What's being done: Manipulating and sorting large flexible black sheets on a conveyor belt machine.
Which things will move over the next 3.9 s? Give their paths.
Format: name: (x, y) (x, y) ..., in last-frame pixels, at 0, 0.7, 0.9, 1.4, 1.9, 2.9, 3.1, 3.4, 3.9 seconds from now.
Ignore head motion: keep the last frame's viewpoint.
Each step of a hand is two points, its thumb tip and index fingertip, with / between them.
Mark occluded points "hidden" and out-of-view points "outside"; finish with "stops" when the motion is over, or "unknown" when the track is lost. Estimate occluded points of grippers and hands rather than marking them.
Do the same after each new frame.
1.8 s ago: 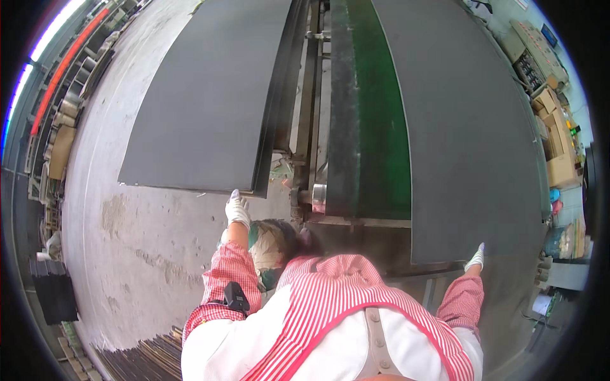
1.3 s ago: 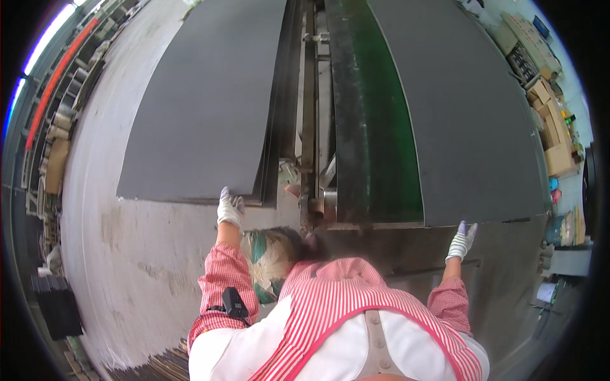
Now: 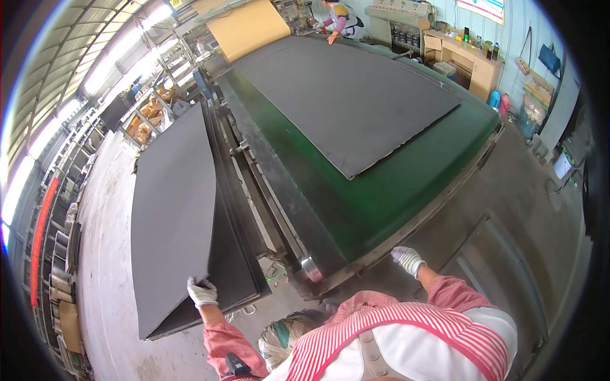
large black flexible sheet: (176, 210) (219, 227) (243, 216) (245, 199) (321, 178) (458, 203) (459, 204) (464, 190) (473, 170)
left hand: (191, 277)/(196, 276) (300, 287)/(304, 284) (212, 333)/(203, 340) (240, 321)/(252, 320) (223, 259)/(231, 257) (384, 252)/(395, 254) (392, 270)/(401, 272) (396, 251)/(404, 253) (385, 218)/(390, 223)
right hand: (392, 252)/(392, 251) (342, 240)/(343, 240) (363, 192)/(357, 194) (325, 189)/(326, 182) (462, 103)/(456, 98) unknown

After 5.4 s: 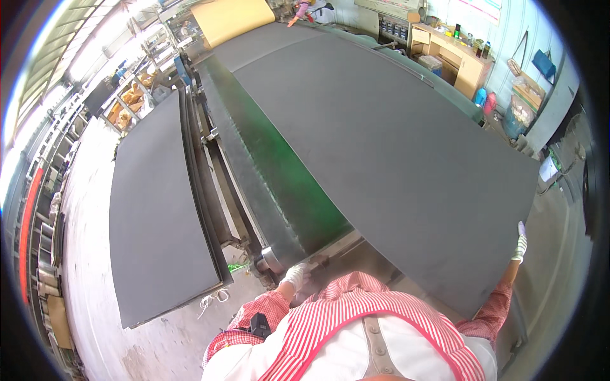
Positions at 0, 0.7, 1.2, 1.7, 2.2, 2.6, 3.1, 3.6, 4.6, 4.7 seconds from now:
large black flexible sheet: (391, 143) (381, 132) (375, 131) (360, 124) (367, 124) (254, 122) stops
large black flexible sheet: (157, 205) (157, 205) (157, 205) (157, 205) (153, 224) (144, 214) (134, 215) (162, 224) stops
left hand: (304, 265)/(307, 266) (305, 283)/(306, 283) (302, 287)/(304, 288) (228, 294)/(235, 292) (209, 281)/(218, 286) (204, 285)/(214, 286) (179, 269)/(189, 272) (274, 274)/(295, 278) stops
right hand: (516, 225)/(508, 220) (492, 226)/(480, 227) (470, 220)/(457, 222) (461, 239)/(459, 230) (459, 228)/(460, 234) (455, 238)/(454, 249) (441, 225)/(440, 235) (406, 230)/(395, 238) (373, 249)/(377, 256) (373, 250)/(378, 257)

